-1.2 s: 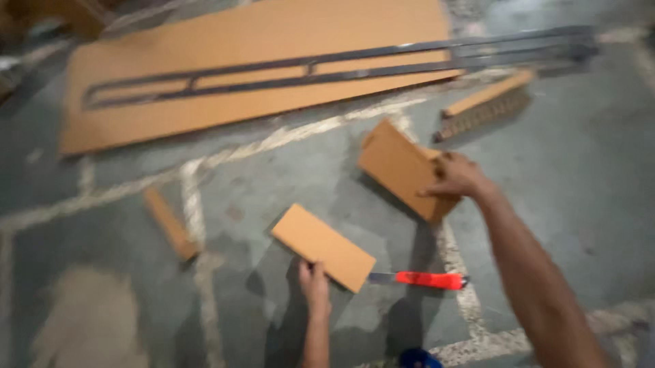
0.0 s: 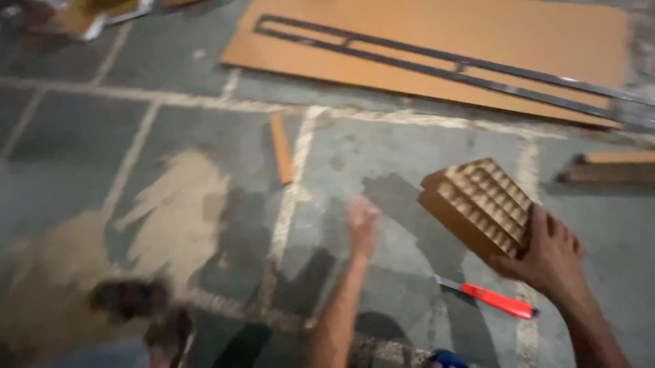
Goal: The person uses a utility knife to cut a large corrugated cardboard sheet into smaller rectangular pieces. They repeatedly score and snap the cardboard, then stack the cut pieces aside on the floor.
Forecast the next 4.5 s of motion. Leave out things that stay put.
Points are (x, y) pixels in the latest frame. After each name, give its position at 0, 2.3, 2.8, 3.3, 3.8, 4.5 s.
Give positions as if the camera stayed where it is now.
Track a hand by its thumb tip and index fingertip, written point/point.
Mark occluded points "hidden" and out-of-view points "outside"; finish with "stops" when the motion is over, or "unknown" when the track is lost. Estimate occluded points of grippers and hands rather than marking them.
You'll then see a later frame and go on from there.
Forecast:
orange utility knife: (491, 298) (520, 289) (527, 297) outside (626, 300) (523, 309)
short narrow cardboard strip: (280, 148) hidden (509, 311) outside hidden hidden
right hand: (493, 260)/(534, 209) (529, 313)/(540, 305) (517, 309)/(517, 300) outside (627, 305)/(652, 291) (539, 323)/(529, 335)

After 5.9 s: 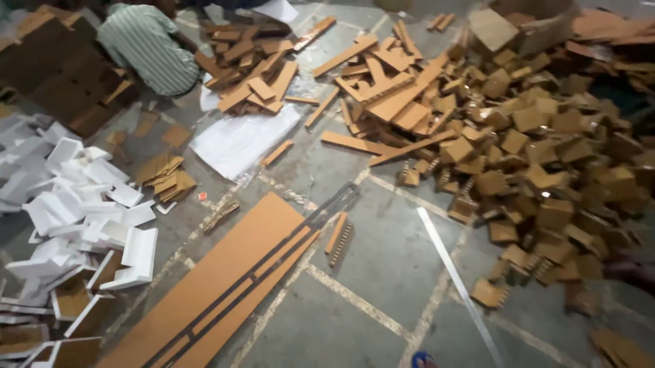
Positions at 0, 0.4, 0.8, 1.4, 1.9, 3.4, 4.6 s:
orange utility knife: hidden outside (576, 343) (469, 132) (447, 60) (412, 19) outside
left hand: outside/(329, 357) (373, 367)/(364, 349) (411, 348)/(403, 334) outside outside outside outside
right hand: (453, 364)/(450, 363) outside (577, 354)/(554, 342) (457, 136)/(459, 136) (437, 59)/(441, 66) (407, 16)/(411, 21) outside

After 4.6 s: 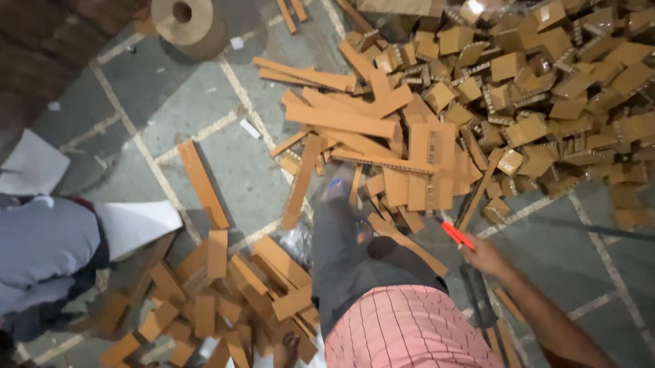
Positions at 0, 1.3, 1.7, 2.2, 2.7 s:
orange utility knife: (458, 236) (328, 239) (337, 230) (339, 226) (342, 221)
long wide cardboard strip: (362, 65) (362, 65) (362, 65) (362, 65) (314, 104)
bunch of honeycomb cardboard strips: (348, 128) (342, 157) (330, 216) (339, 212) (339, 212)
short wide cardboard offcut: hidden hidden (381, 170) (397, 124) (397, 124)
left hand: (309, 314)/(300, 309) (335, 240)/(338, 235) (342, 232)/(344, 236) (342, 229)/(345, 234) (347, 224)/(351, 228)
right hand: (456, 244)/(454, 237) (350, 129)/(357, 137) (354, 197)/(363, 190) (380, 126)/(399, 107) (338, 177)/(343, 156)

